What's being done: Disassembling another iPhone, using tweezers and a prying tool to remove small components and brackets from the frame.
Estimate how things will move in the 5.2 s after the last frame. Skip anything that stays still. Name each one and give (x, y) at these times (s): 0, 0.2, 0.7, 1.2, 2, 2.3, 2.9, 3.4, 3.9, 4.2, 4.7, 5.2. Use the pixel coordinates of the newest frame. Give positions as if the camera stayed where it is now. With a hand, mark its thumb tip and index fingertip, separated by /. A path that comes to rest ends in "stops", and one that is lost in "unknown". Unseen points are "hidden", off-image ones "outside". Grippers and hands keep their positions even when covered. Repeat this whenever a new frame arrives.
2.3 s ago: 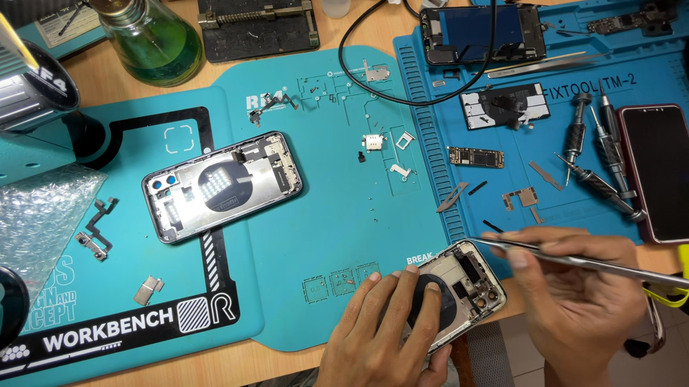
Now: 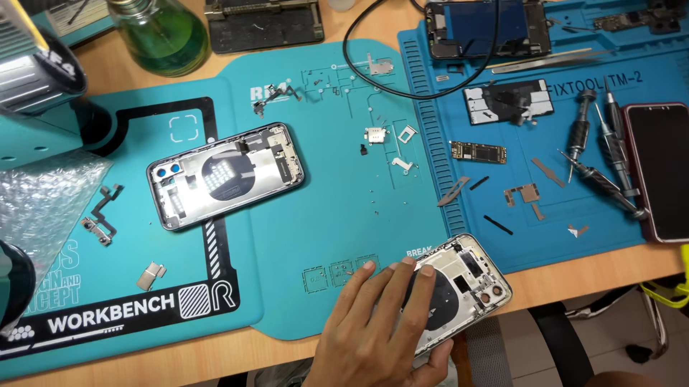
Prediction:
metal prying knife: hidden hidden (521, 212) (503, 228) (501, 234) (487, 220) (482, 207) (549, 222) (538, 234) (522, 231) (499, 208) (506, 213)

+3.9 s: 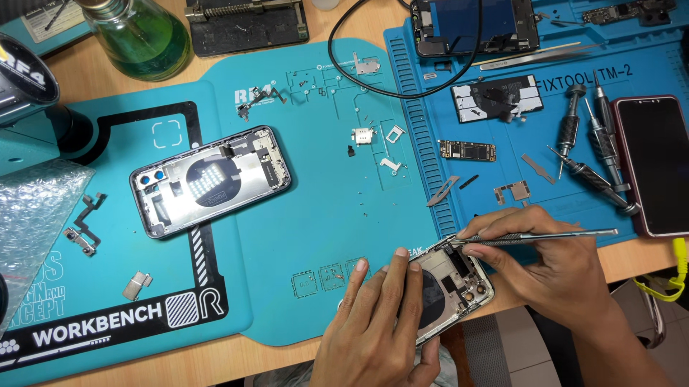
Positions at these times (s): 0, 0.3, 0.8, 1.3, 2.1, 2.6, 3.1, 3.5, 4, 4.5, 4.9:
metal prying knife: (533, 236) (517, 233) (494, 210) (501, 216) (515, 218) (522, 235) (504, 241) (494, 233) (500, 217) (552, 180) (528, 167)
small thin metal button bracket: hidden hidden hidden hidden hidden hidden hidden hidden hidden (447, 218) (425, 206)
left hand: (436, 334)/(418, 266) (438, 334)/(419, 265) (438, 336)/(418, 267) (438, 337)/(417, 267) (439, 336)/(419, 269) (440, 337)/(419, 272) (438, 336)/(418, 273) (437, 337)/(418, 274) (438, 338)/(418, 272) (440, 329)/(427, 300) (452, 334)/(420, 280)
right hand: (473, 254)/(482, 235) (463, 256)/(466, 232) (455, 243)/(460, 233) (459, 244)/(461, 233) (471, 245)/(470, 238) (469, 257)/(477, 245) (455, 260)/(457, 242) (452, 254)/(449, 241) (455, 244)/(459, 247) (473, 211)/(492, 193) (452, 197)/(469, 181)

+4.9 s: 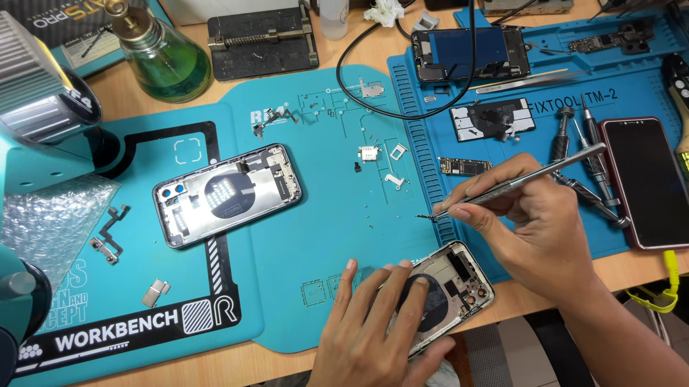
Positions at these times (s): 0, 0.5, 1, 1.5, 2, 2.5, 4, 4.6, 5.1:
metal prying knife: (519, 182) (533, 190) (515, 188) (467, 190) (418, 158) stops
small thin metal button bracket: (426, 217) (415, 220) (404, 207) (384, 162) (381, 176) (379, 195) (381, 204) (381, 197) (384, 202)
left hand: (454, 338)/(423, 288) (427, 258)/(369, 178) (421, 217)/(372, 145) (392, 171)/(366, 99) (379, 186)/(338, 115) (377, 208)/(339, 149) (384, 213)/(345, 161) (387, 199)/(351, 146) (391, 204)/(359, 149)
right hand: (452, 209)/(467, 194) (443, 219)/(470, 197) (429, 212)/(446, 188) (455, 200)/(461, 187) (417, 200)/(418, 177) (399, 200)/(399, 189) (403, 205)/(398, 198) (403, 199)/(395, 210) (398, 205)/(398, 223)

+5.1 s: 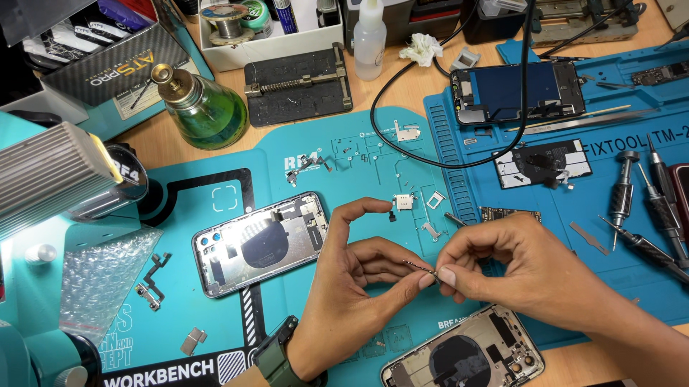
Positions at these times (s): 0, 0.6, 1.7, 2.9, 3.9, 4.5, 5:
left hand: (431, 277)/(395, 210) (421, 282)/(386, 228) (426, 293)/(374, 248) (426, 285)/(379, 214) (420, 277)/(368, 212) (421, 278)/(376, 215) (420, 275)/(383, 218)
right hand: (437, 270)/(436, 287) (438, 277)/(435, 268) (436, 278)/(437, 270) (441, 275)/(438, 272) (439, 273)/(436, 265) (440, 273)/(440, 264) (435, 271)/(436, 267)

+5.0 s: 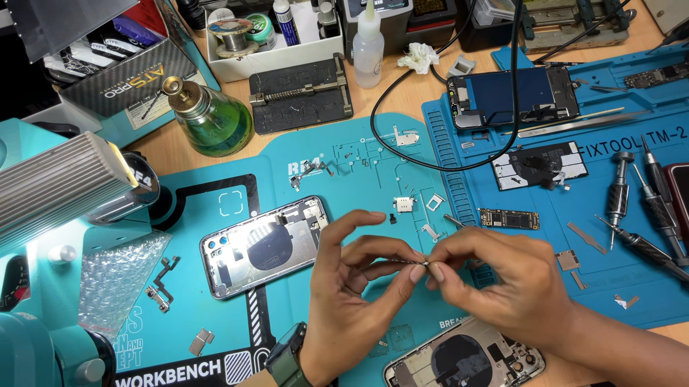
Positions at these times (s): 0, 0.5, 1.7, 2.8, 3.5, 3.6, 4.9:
small thin metal button bracket: (411, 262) (413, 255) (408, 255) stops
left hand: (419, 273)/(382, 218) (418, 263)/(376, 200) (414, 262)/(368, 206) (415, 262)/(370, 207) (410, 257)/(365, 216) (407, 254)/(365, 213) (411, 258)/(370, 218)
right hand: (434, 269)/(434, 266) (434, 265)/(422, 263) (426, 265)/(425, 257) (428, 265)/(422, 253) (428, 261)/(420, 254) (425, 262)/(423, 251) (426, 263)/(415, 258)

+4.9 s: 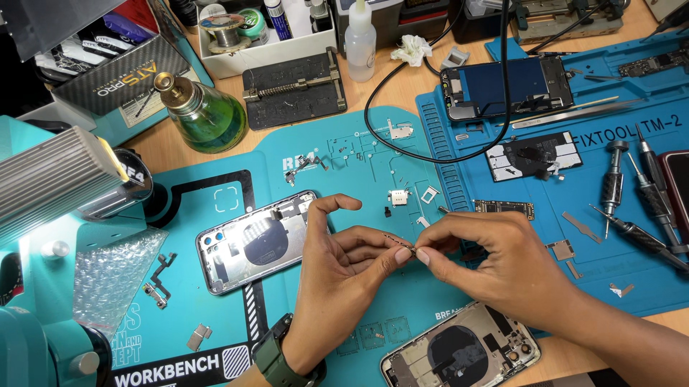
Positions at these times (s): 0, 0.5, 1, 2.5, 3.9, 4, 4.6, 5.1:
small thin metal button bracket: (401, 243) (403, 247) (398, 241) (397, 242) (385, 231) (385, 230) (384, 228) (400, 247)
left hand: (404, 250)/(363, 212) (407, 253)/(365, 217) (404, 248)/(363, 213) (403, 251)/(373, 205) (391, 240)/(364, 200) (391, 239)/(363, 199) (391, 238)/(384, 212) (406, 255)/(404, 241)
right hand: (419, 254)/(409, 251) (421, 254)/(418, 248) (431, 244)/(425, 240) (435, 247)/(435, 242) (438, 245)/(438, 246) (437, 244)/(441, 248) (433, 246)/(435, 229) (421, 254)/(419, 238)

